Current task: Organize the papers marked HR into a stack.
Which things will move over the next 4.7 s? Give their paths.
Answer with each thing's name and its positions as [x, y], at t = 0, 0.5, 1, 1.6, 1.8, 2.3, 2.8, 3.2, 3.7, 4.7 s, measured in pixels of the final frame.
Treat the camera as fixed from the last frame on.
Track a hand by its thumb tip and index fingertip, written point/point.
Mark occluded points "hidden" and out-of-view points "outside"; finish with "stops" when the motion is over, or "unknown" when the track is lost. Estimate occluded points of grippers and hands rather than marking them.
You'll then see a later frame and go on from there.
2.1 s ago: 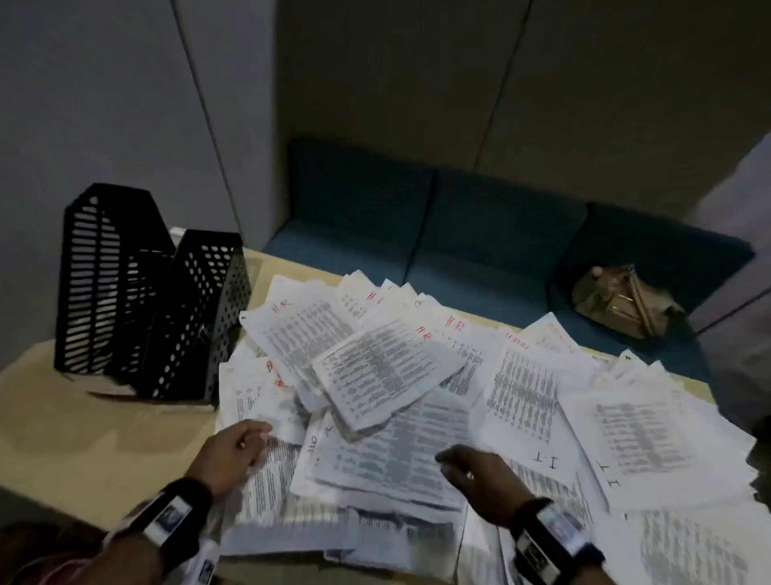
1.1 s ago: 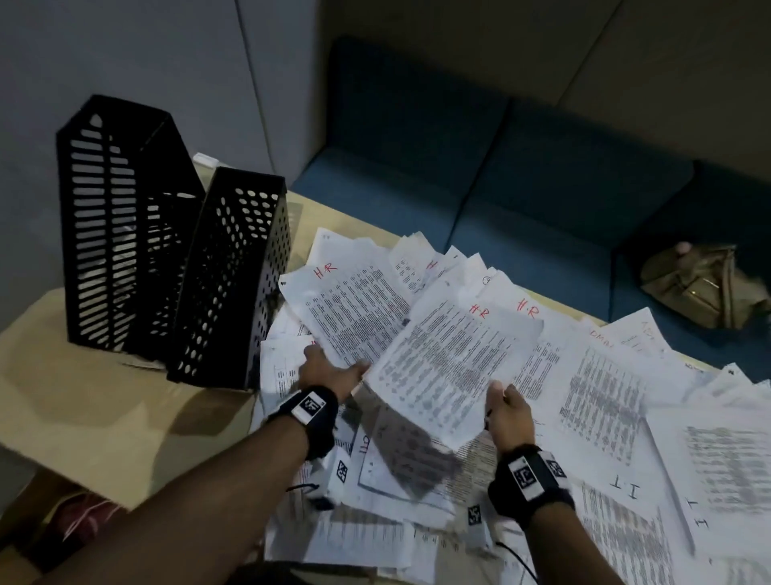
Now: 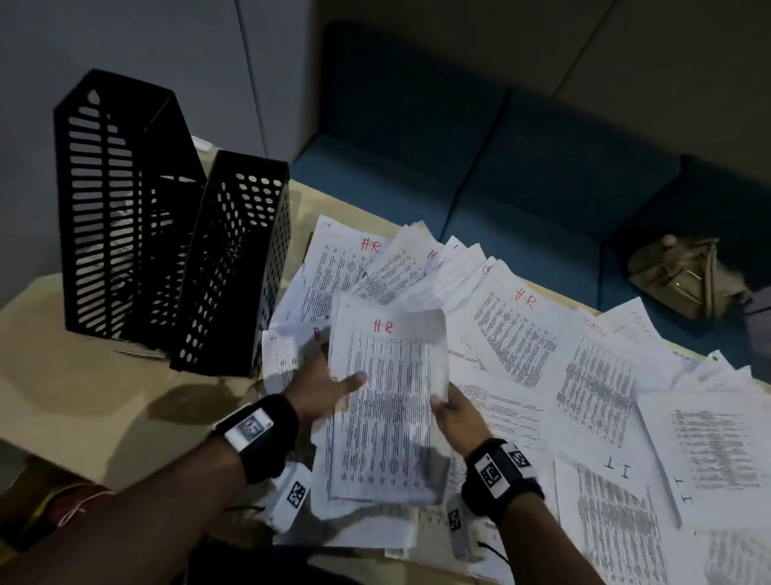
stack of HR papers: [388, 404] [383, 389] [326, 413] [331, 423] [331, 401] [358, 394] [351, 398] [344, 426] [343, 448] [348, 465]
printed sheets with small HR mark: [494, 416] [494, 416] [434, 417] [434, 364] [500, 238] [366, 387] [352, 405] [344, 430] [345, 452] hidden
printed sheets with large red HR mark: hidden hidden hidden hidden hidden hidden hidden hidden [430, 347] [349, 355]
left hand: [366, 364]/[355, 339] [366, 356]/[359, 339] [295, 378]/[286, 370] [295, 385]/[293, 374] [290, 370]/[281, 363] [307, 345]/[313, 349] [321, 355]/[314, 332] [316, 354]/[313, 295] [327, 393]/[294, 337] [312, 425]/[307, 408]
right hand: [430, 395]/[430, 390] [426, 359]/[437, 362] [441, 401]/[461, 352] [465, 322]/[461, 317] [567, 231]/[560, 260] [412, 362]/[412, 356] [388, 336]/[416, 308] [389, 344]/[399, 315] [373, 361]/[379, 338] [376, 349]/[382, 346]

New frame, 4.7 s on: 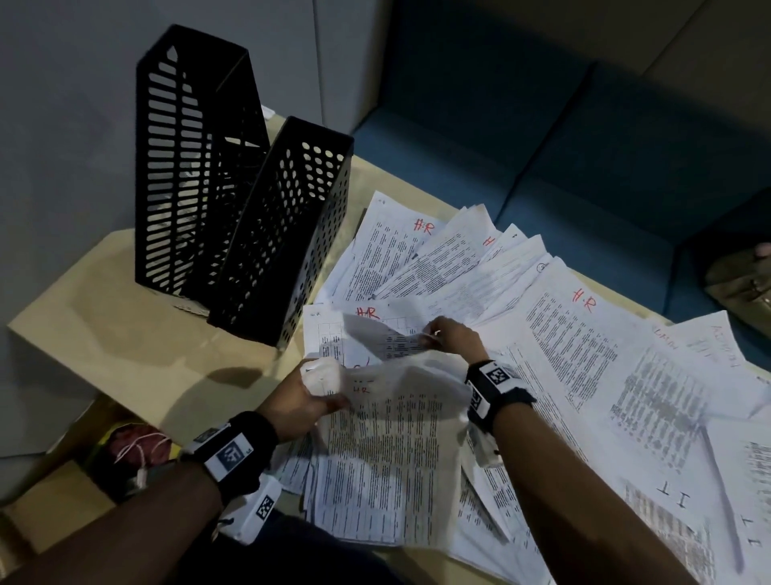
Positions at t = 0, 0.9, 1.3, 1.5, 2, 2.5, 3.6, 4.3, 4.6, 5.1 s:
stack of HR papers: [388, 449] [379, 412] [373, 436] [375, 440] [383, 460] [383, 400] [385, 426] [380, 410] [382, 403] [386, 406]
printed sheets with large red HR mark: [392, 338] [532, 236] [407, 288] [440, 319] [382, 343] [415, 378] hidden hidden hidden hidden
printed table sheet with red HR mark: hidden hidden hidden hidden hidden [527, 378] [501, 388] [534, 364] [546, 345] [390, 407]
left hand: [352, 403]/[348, 385] [346, 310]/[334, 346] [336, 332]/[346, 321] [325, 333]/[328, 329] [322, 341]/[332, 343] [349, 342]/[331, 316] [336, 371]/[333, 367] [341, 355]/[339, 344] [339, 333]/[334, 331] [355, 344]/[347, 321]
right hand: [420, 335]/[426, 332] [655, 187]/[647, 209] [488, 250]/[482, 246] [509, 255]/[501, 253] [441, 289]/[433, 274] [474, 369]/[469, 358] [518, 376]/[540, 372] [596, 351]/[594, 358] [572, 327]/[578, 322] [436, 352]/[474, 333]

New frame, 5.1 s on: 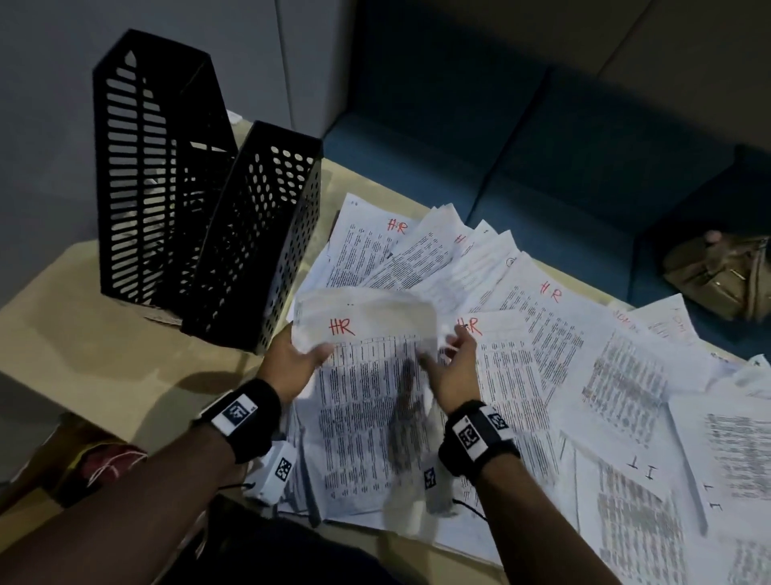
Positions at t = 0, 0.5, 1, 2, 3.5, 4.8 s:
stack of HR papers: [367, 404] [360, 426] [362, 436] [358, 428] [376, 415] [370, 439]
printed table sheet with red HR mark: [371, 404] [360, 428] [362, 436] hidden hidden hidden
printed sheet with red HR mark: [545, 326] [545, 326] [545, 326] [511, 365] hidden hidden
printed sheet with overwritten HR mark: [506, 392] [506, 392] [506, 392] [505, 375] [381, 416] [373, 435]
left hand: [333, 344]/[324, 323] [336, 356]/[340, 301] [335, 376]/[333, 354] [317, 355]/[315, 352] [338, 358]/[334, 340] [331, 373]/[329, 354]
right hand: [413, 348]/[449, 327] [393, 341]/[397, 298] [409, 328]/[405, 339] [550, 359]/[564, 369] [430, 356]/[464, 334] [511, 343]/[545, 356]

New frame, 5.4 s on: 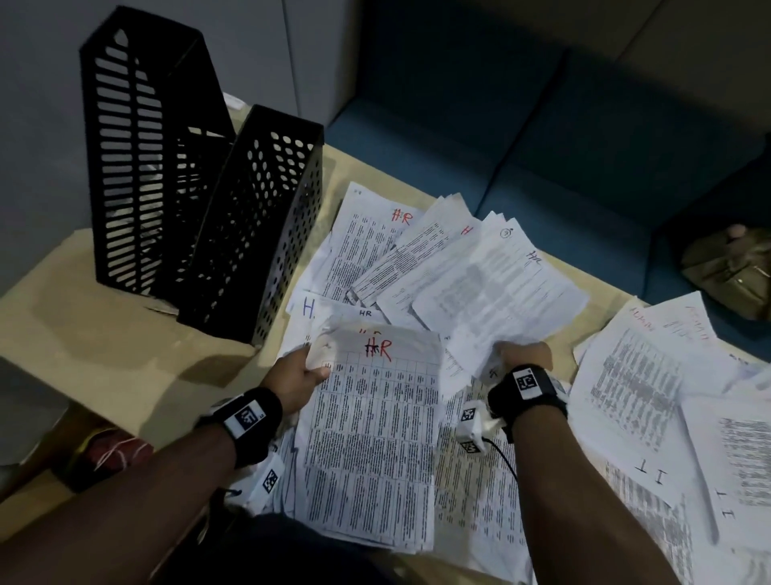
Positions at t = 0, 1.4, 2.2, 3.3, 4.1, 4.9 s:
stack of HR papers: [370, 437] [371, 428] [362, 441] [365, 440] [373, 414] [371, 427]
printed sheet with black HR mark: [500, 299] [374, 425] [365, 440] [366, 439] [373, 414] hidden
faint sheet with small black HR mark: hidden [499, 443] [499, 443] [491, 456] [554, 343] [372, 427]
left hand: [328, 367]/[325, 354] [327, 371]/[335, 328] [356, 373]/[348, 315] [332, 363]/[333, 364] [336, 343]/[327, 323] [350, 360]/[380, 314]
right hand: [503, 345]/[520, 349] [408, 332]/[419, 310] [432, 343]/[438, 333] [532, 424]/[550, 426] [624, 310]/[619, 315] [439, 348]/[438, 316]

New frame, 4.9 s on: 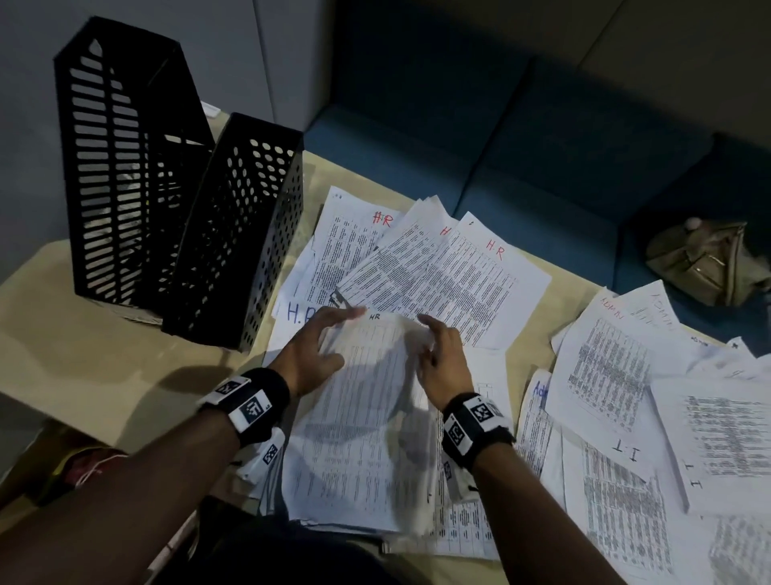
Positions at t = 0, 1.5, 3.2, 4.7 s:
stack of HR papers: [361, 425] [336, 434] [343, 430] [345, 423]
printed sheet with red HR mark: [470, 482] [409, 382] [346, 433] hidden
printed sheet with blue H.R. mark: [301, 326] [301, 326] [352, 296] hidden
printed sheet with red HR mark: [482, 289] [482, 289] [482, 289] [402, 355]
left hand: [339, 359]/[366, 313] [318, 341]/[316, 341] [296, 346]/[289, 330] [309, 324]/[312, 327]
right hand: [424, 344]/[422, 313] [459, 325]/[460, 320] [402, 339]/[403, 344] [456, 358]/[469, 347]

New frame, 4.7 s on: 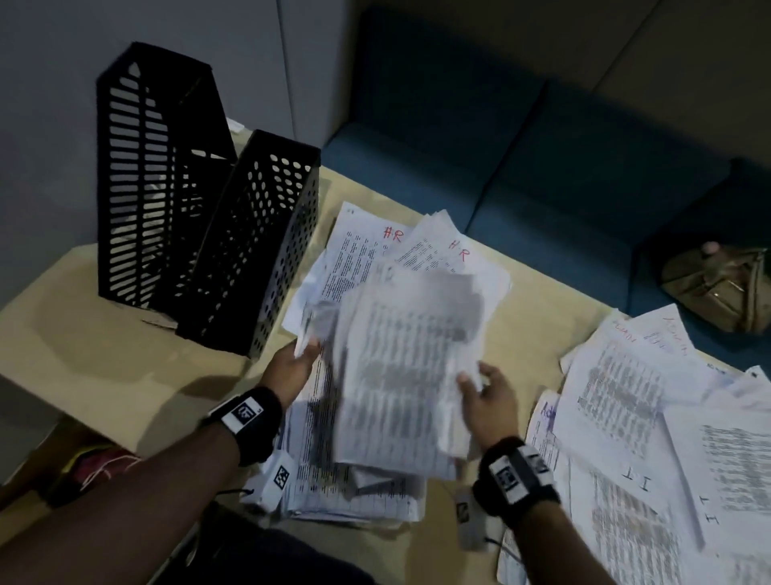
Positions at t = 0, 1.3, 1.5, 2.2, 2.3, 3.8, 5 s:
stack of HR papers: [349, 434] [363, 459] [360, 452] [358, 443] [352, 442] [364, 410] [359, 460]
printed sheet with blue H.R. mark: hidden [363, 459] [360, 450] [358, 446] [352, 445] hidden hidden
printed sheets with red HR mark: [448, 259] [448, 259] [448, 259] [423, 281] [420, 280] [357, 394] hidden
left hand: [318, 334]/[321, 337] [386, 364]/[374, 317] [366, 340]/[367, 323] [332, 362]/[333, 348] [324, 365]/[326, 355] [329, 329]/[322, 322] [338, 388]/[343, 382]
right hand: [462, 374]/[476, 364] [362, 359]/[382, 324] [406, 343]/[425, 316] [465, 329]/[467, 344] [451, 328]/[480, 343] [407, 425]/[422, 391] [386, 327]/[421, 313]

